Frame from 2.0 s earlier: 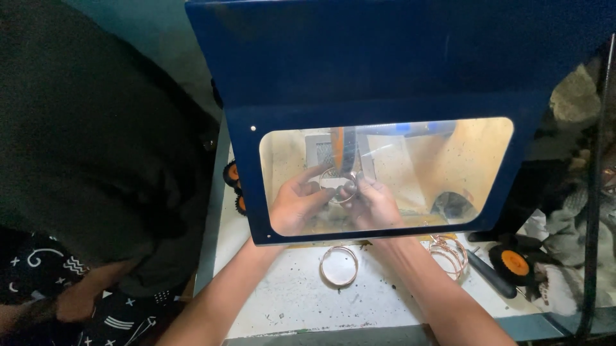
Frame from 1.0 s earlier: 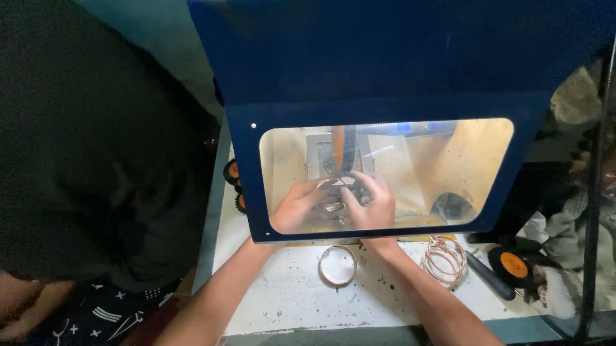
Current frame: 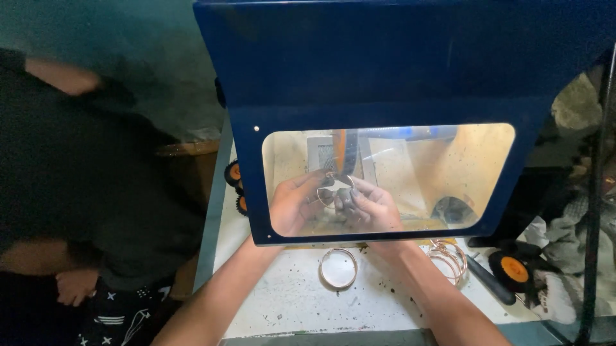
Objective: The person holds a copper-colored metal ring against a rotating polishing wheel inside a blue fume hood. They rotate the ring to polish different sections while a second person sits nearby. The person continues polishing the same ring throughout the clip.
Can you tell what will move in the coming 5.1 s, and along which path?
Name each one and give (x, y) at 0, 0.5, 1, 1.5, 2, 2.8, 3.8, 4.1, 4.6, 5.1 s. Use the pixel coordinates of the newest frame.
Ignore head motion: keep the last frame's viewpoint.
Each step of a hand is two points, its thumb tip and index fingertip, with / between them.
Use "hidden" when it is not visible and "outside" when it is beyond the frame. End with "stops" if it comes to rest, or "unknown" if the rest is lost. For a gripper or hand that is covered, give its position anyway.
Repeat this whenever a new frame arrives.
left hand: (327, 177)/(330, 172) (331, 183)/(332, 169) (340, 189)/(337, 165) (339, 188)/(335, 162) (342, 190)/(337, 164) (340, 191)/(333, 162) (333, 184)/(329, 172) stops
right hand: (351, 189)/(342, 177) (356, 182)/(345, 177) (350, 183)/(340, 175) (352, 186)/(340, 178) (356, 179)/(343, 176) (342, 178)/(332, 179) (349, 183)/(347, 175) stops

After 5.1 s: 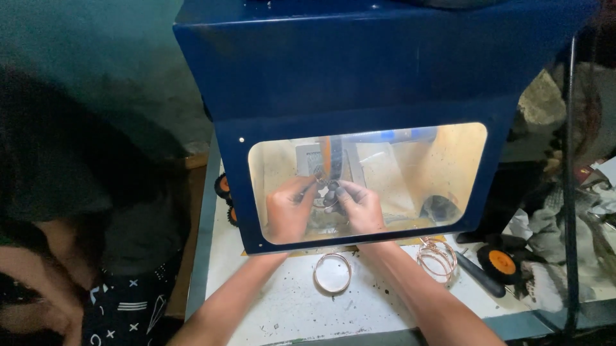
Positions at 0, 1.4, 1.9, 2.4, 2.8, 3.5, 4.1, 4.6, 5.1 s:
copper-colored bangle ring: (327, 192) (330, 194) (327, 192) (326, 192) (323, 190) (315, 189) (316, 188) (317, 186) (321, 186)
left hand: (316, 184)/(320, 176) (323, 193)/(323, 183) (317, 189)/(318, 183) (316, 185)/(315, 175) (311, 184)/(309, 175) (300, 187)/(305, 185) (302, 190)/(309, 186) (305, 190)/(308, 183) (315, 191)/(312, 183)
right hand: (333, 188)/(331, 181) (341, 196)/(336, 191) (336, 196)/(332, 187) (334, 189)/(331, 180) (331, 188)/(327, 179) (361, 247)/(378, 214) (462, 213)/(526, 199) (463, 218)/(538, 212) (348, 262)/(385, 239)

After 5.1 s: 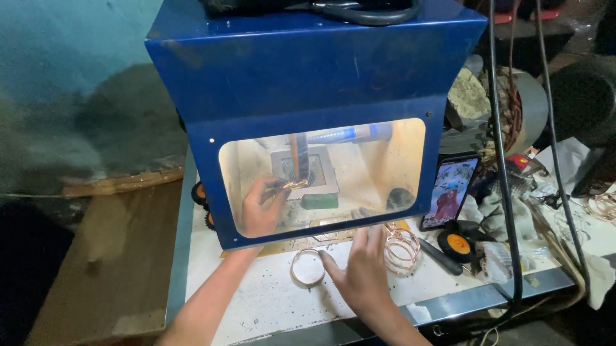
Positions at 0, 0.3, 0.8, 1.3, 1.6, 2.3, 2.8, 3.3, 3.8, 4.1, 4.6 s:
copper-colored bangle ring: (294, 185) (297, 189) (301, 189) (300, 190) (299, 191) (300, 189) (303, 188) (301, 190) (285, 184) stops
green polishing compound bar: (320, 201) (320, 201) (320, 201) (320, 201) (320, 201) (320, 201) (320, 201) (320, 201) (320, 201) (313, 202) (315, 189)
left hand: (288, 190)/(285, 182) (288, 188)/(288, 182) (291, 186)/(289, 176) (291, 184)/(288, 174) (290, 184)/(287, 173) (292, 187)/(289, 178) (293, 189)/(284, 173) (290, 186)/(278, 169) (277, 185)/(270, 172) stops
right hand: (323, 254)/(355, 229) (303, 208)/(312, 182) (310, 185)/(306, 178) (304, 184)/(302, 179) (305, 184)/(301, 179) (309, 191)/(303, 187) (313, 189)/(307, 183) (310, 183)/(305, 179) (308, 191)/(313, 179) (313, 207)/(312, 195) (302, 194)/(311, 178)

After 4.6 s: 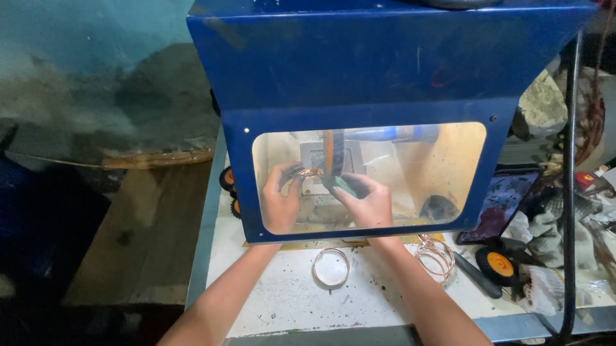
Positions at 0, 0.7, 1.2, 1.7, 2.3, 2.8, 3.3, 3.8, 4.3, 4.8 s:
copper-colored bangle ring: (309, 174) (308, 172) (316, 177) (326, 183) stops
left hand: (302, 175)/(300, 164) (301, 175)/(298, 163) (308, 177)/(304, 170) (320, 177)/(311, 174) (317, 173)/(308, 168) (314, 174)/(305, 168) (314, 172)/(304, 166) (315, 174)/(304, 171) stops
right hand: (330, 190)/(342, 173) (341, 180)/(351, 167) (337, 194)/(344, 177) (329, 187)/(327, 178) (324, 185)/(320, 178) (327, 182)/(325, 174) stops

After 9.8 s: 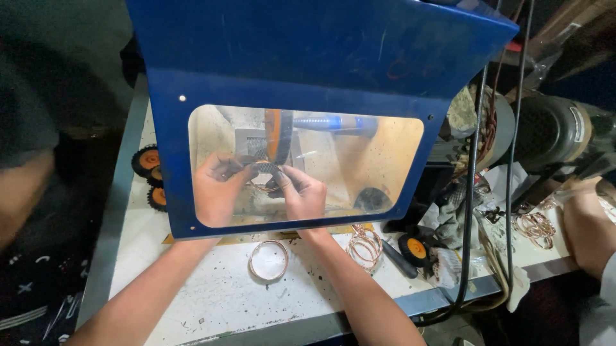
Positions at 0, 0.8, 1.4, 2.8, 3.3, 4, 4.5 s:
left hand: (255, 167)/(241, 167) (253, 164)/(242, 162) (261, 172)/(252, 157) (262, 168)/(251, 150) (260, 168)/(251, 151) (253, 167)/(246, 152) (263, 169)/(255, 155)

